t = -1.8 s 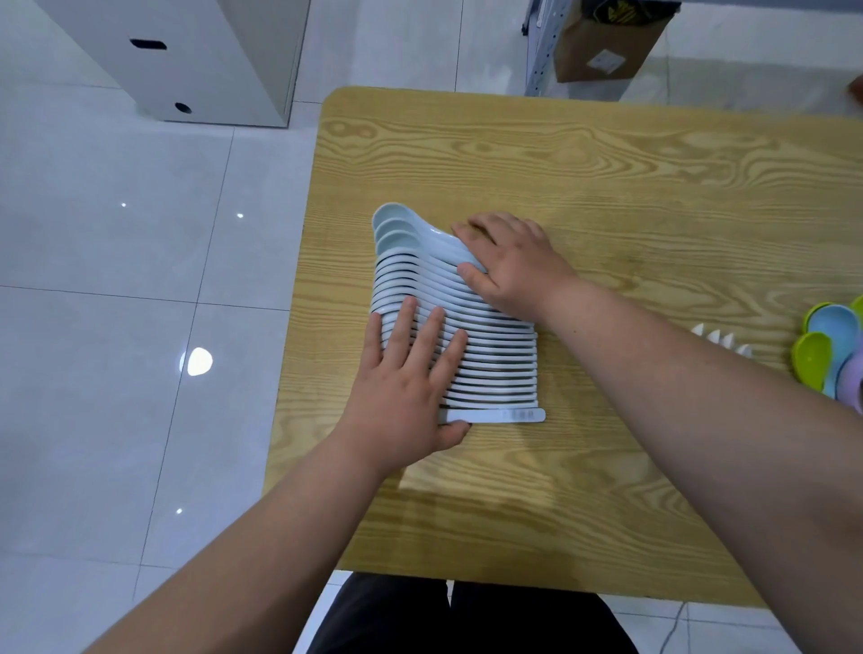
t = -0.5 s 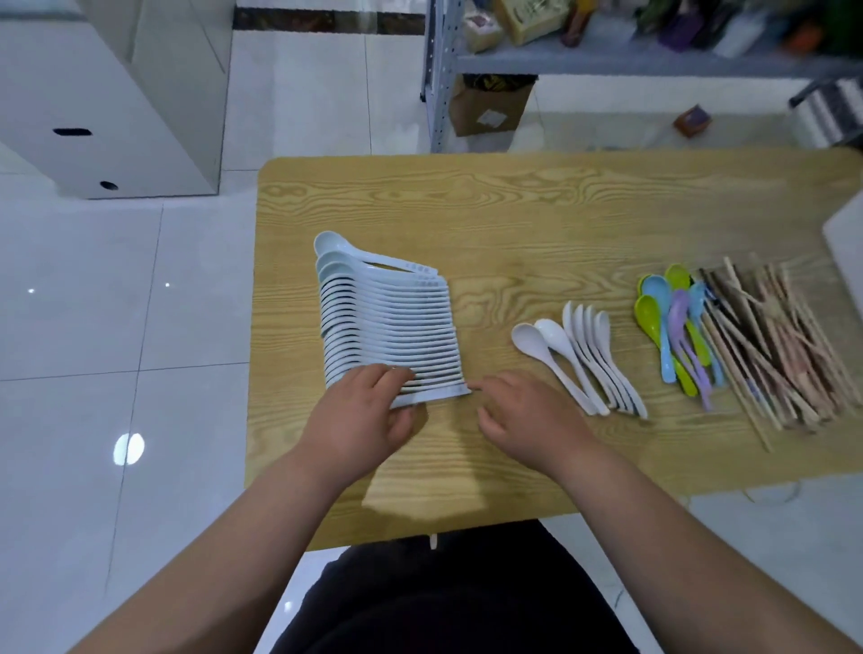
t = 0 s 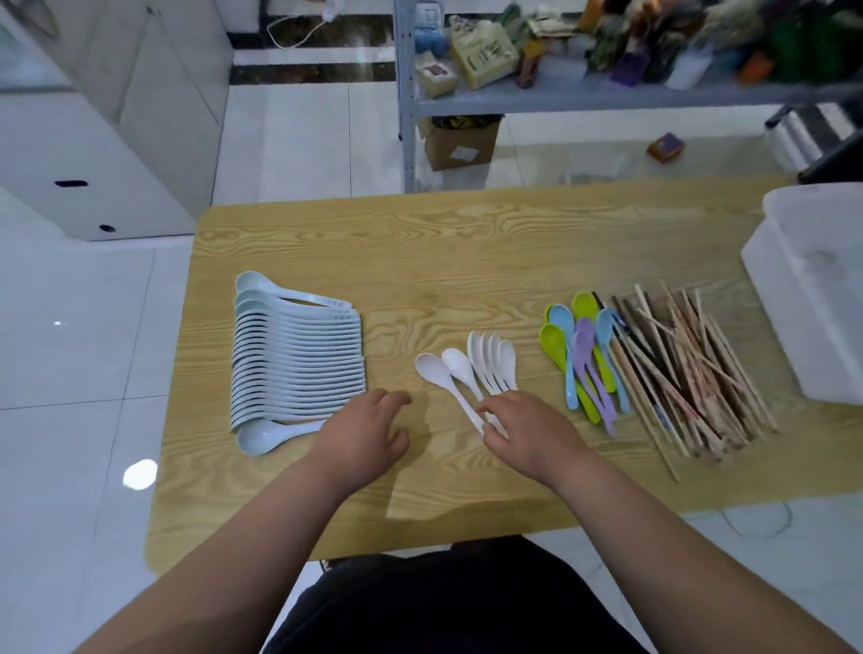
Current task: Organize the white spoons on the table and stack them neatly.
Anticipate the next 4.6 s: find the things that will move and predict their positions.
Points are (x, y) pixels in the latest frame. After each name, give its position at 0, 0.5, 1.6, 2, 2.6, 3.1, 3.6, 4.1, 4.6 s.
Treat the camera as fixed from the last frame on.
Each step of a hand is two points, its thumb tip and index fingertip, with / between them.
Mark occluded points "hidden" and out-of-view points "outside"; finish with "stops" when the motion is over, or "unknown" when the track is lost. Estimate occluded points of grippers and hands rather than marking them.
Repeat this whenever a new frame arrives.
bunch of white spoons: (458, 382) (469, 391) (432, 436) (401, 404) (383, 438) (374, 442) (413, 406) (442, 331) (445, 314)
left hand: (405, 430)/(405, 398) (431, 372)/(421, 362) (386, 400)/(389, 404) (384, 339)/(397, 344) (351, 350)/(382, 345) (368, 372)/(357, 364) (390, 399)/(403, 379) (417, 334)/(423, 324) (419, 321)/(420, 304)
right hand: (486, 424)/(478, 408) (493, 407)/(493, 389) (471, 427)/(466, 418) (407, 416)/(404, 385) (405, 440)/(377, 418) (380, 475)/(382, 432) (441, 422)/(466, 439) (468, 339)/(461, 325) (470, 320)/(462, 307)

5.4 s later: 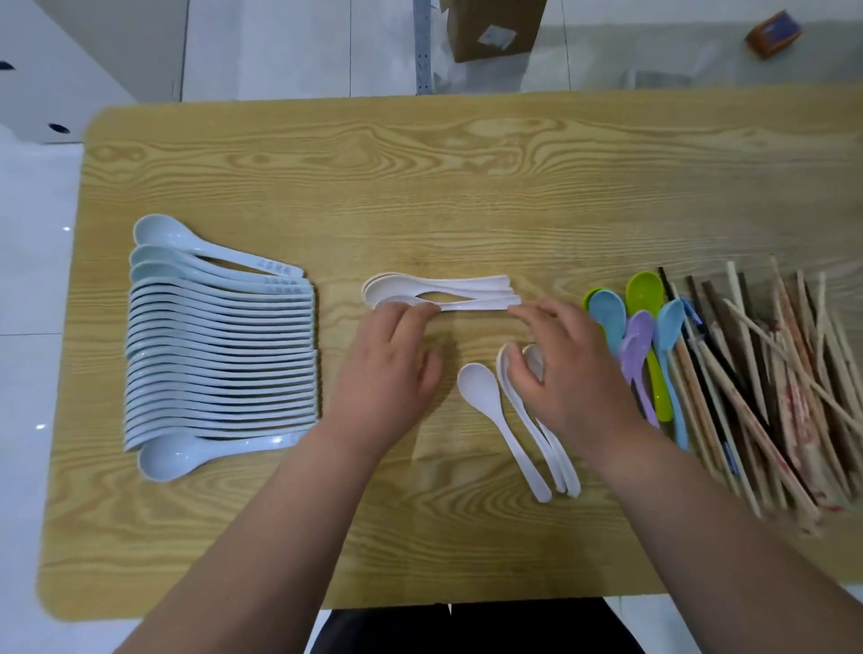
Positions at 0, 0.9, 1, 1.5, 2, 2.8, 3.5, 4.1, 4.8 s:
bunch of white spoons: (438, 290) (438, 290) (438, 290) (438, 290) (438, 290) (438, 290) (434, 295) (432, 311) (429, 320)
bunch of white spoons: (523, 421) (447, 465) (421, 471) (384, 529) (520, 540) (474, 424) (443, 346) (434, 331) (430, 338)
left hand: (429, 349)/(428, 307) (402, 413)/(427, 393) (384, 407)/(411, 398) (342, 420)/(375, 406) (473, 435)/(484, 403) (427, 428)/(427, 401) (404, 348)/(398, 338) (395, 337)/(387, 295) (389, 348)/(391, 302)
right hand: (517, 347)/(519, 308) (469, 506)/(452, 467) (444, 525)/(422, 487) (379, 546)/(363, 523) (510, 531)/(524, 518) (512, 441)/(502, 414) (478, 362)/(481, 349) (471, 340)/(462, 310) (443, 343)/(456, 304)

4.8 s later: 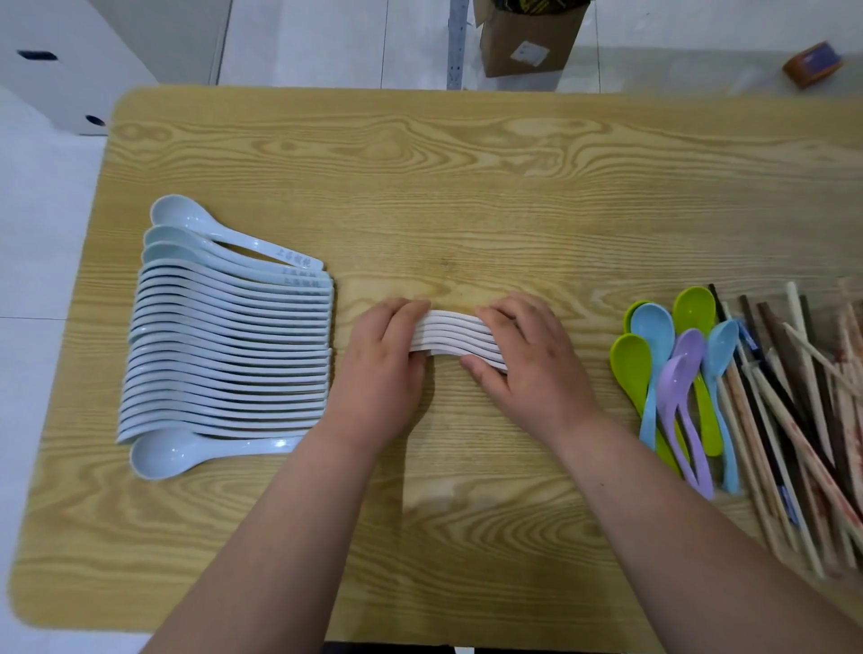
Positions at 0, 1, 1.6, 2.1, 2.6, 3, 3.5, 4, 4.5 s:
bunch of white spoons: (454, 325) (455, 334) (447, 325) (454, 307) (444, 306) (445, 299) (454, 273) (464, 258) (464, 255)
bunch of white spoons: (454, 344) (455, 354) (448, 343) (455, 326) (445, 325) (445, 320) (455, 294) (464, 279) (463, 279)
left hand: (409, 351)/(415, 302) (419, 348)/(421, 324) (410, 347)/(416, 303) (408, 337)/(411, 286) (392, 332)/(393, 285) (392, 328)/(386, 273) (401, 298)/(405, 253) (426, 276)/(421, 228) (432, 275)/(422, 222)
right hand: (469, 350)/(485, 309) (466, 361)/(477, 313) (476, 353)/(475, 306) (495, 337)/(497, 290) (488, 341)/(490, 295) (489, 336)/(493, 290) (498, 314)/(504, 270) (484, 283)/(501, 242) (479, 291)/(504, 236)

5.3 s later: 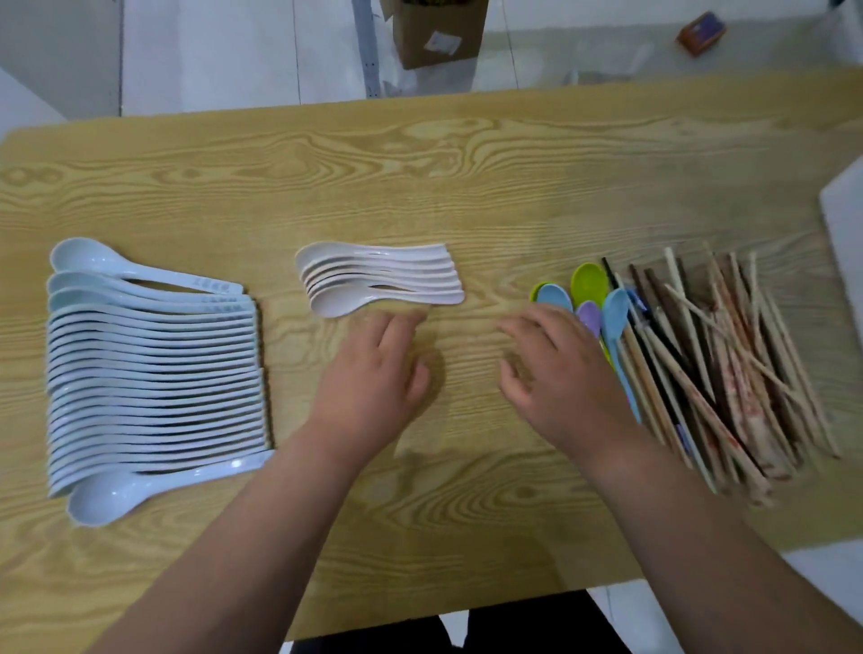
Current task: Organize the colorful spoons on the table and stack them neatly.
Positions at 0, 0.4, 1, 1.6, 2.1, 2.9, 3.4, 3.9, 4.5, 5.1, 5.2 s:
green plastic spoon: (563, 370) (583, 378) (600, 492) (594, 543) (515, 535) (538, 510) (556, 581) (584, 602) (507, 560) (536, 585) (548, 593)
green plastic spoon: (538, 291) (538, 291) (538, 291) (542, 429) (481, 440) (485, 459) (503, 458) (520, 474) (465, 476) (484, 448) (490, 450)
green plastic spoon: (595, 303) (595, 303) (595, 303) (595, 303) (595, 303) (575, 349) (557, 477) (550, 497) (488, 492) (507, 479) (514, 480)
blue plastic spoon: (556, 302) (556, 302) (556, 302) (556, 302) (556, 302) (556, 302) (556, 302) (556, 302) (507, 385) (484, 420) (498, 425)
left hand: (420, 363)/(416, 319) (551, 340)/(520, 310) (482, 400)/(494, 378) (488, 389)/(517, 404) (458, 383)/(457, 351) (447, 404)/(457, 368) (485, 392)/(505, 346) (509, 395)/(526, 368) (428, 409)/(437, 384) (459, 369)/(466, 344) (479, 366)/(484, 346)
right hand: (510, 357)/(504, 324) (605, 390)/(609, 365) (632, 398)/(639, 377) (609, 506)/(620, 503) (538, 527)/(531, 503) (565, 296)/(538, 289) (533, 386)/(554, 364) (521, 391)/(538, 400) (530, 425)/(525, 411) (515, 494)/(505, 465) (514, 510)/(514, 471)

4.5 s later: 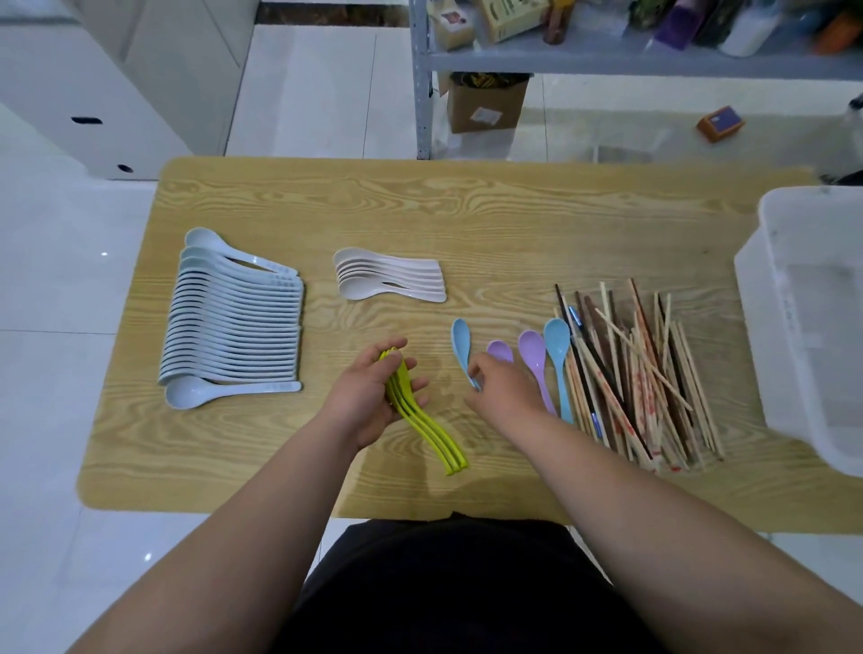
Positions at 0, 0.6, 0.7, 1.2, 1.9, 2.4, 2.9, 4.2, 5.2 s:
green plastic spoon: (418, 422) (425, 397) (428, 398) (448, 410) (466, 410) (442, 416) (431, 424) (340, 435) (374, 386)
green plastic spoon: (423, 418) (431, 393) (434, 393) (453, 407) (471, 407) (448, 412) (436, 420) (348, 430) (377, 387)
green plastic spoon: (429, 414) (438, 382) (440, 383) (452, 403) (472, 403) (453, 405) (440, 415) (365, 419) (385, 387)
blue plastic spoon: (467, 364) (433, 373) (441, 377) (460, 397) (481, 398) (459, 406) (447, 411) (359, 428) (377, 393)
blue plastic spoon: (560, 365) (560, 365) (560, 365) (564, 358) (536, 345) (465, 404) (455, 409) (357, 431) (374, 397)
purple plastic spoon: (502, 356) (502, 356) (502, 356) (502, 356) (502, 356) (502, 356) (513, 384) (358, 432) (335, 420)
purple plastic spoon: (538, 368) (538, 368) (538, 368) (538, 368) (538, 368) (538, 368) (543, 367) (356, 435) (327, 430)
left hand: (399, 355)/(409, 343) (416, 323)/(425, 311) (427, 321)/(434, 312) (452, 345)/(450, 330) (472, 341)/(472, 321) (452, 340)/(448, 322) (438, 356)/(432, 339) (349, 355)/(347, 330) (331, 419)/(331, 403)
right hand: (474, 388)/(472, 378) (434, 397)/(432, 380) (433, 407)/(437, 385) (555, 380)/(552, 374) (547, 368)/(535, 351) (464, 407)/(449, 389) (508, 407)/(524, 391) (361, 421)/(355, 397) (420, 415)/(402, 418)

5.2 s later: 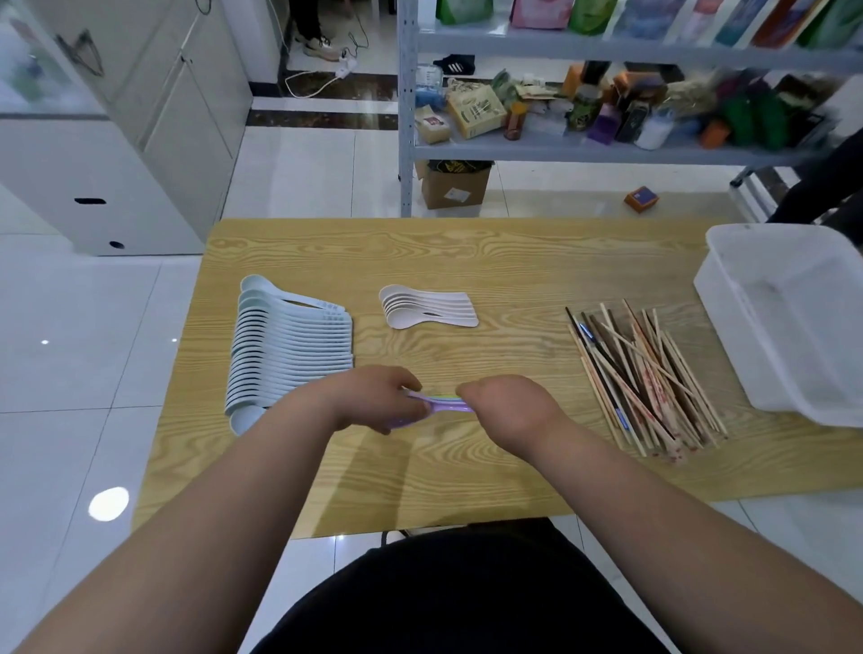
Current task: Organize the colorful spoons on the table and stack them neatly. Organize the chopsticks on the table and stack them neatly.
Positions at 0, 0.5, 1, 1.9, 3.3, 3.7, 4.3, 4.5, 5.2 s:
green plastic spoon: (443, 389) (446, 377) (444, 383) (434, 359) stops
green plastic spoon: (445, 391) (446, 381) (445, 389) (435, 364) stops
green plastic spoon: (447, 393) (446, 384) (445, 393) (435, 369) stops
blue plastic spoon: (449, 395) (446, 389) (445, 398) (436, 374) (445, 371) stops
blue plastic spoon: (450, 397) (446, 393) (445, 403) (437, 377) (447, 375) stops
purple plastic spoon: (438, 403) (448, 391) (445, 399) (438, 378) (449, 381) stops
purple plastic spoon: (438, 407) (449, 395) (446, 403) (438, 383) (449, 388) stops
left hand: (429, 406)/(418, 399) (429, 408)/(421, 381) (426, 413)/(425, 376) (414, 386)/(413, 351) (432, 400)/(434, 371) (520, 458)/(513, 441) (611, 393)/(584, 386) (597, 395)/(580, 393) (585, 392)/(566, 385)
right hand: (496, 403)/(480, 408) (461, 404)/(464, 372) (455, 412)/(458, 382) (447, 385)/(449, 354) (486, 402)/(483, 377) (606, 439)/(593, 428) (650, 413)/(646, 395) (656, 404)/(655, 395) (655, 399)/(656, 394)

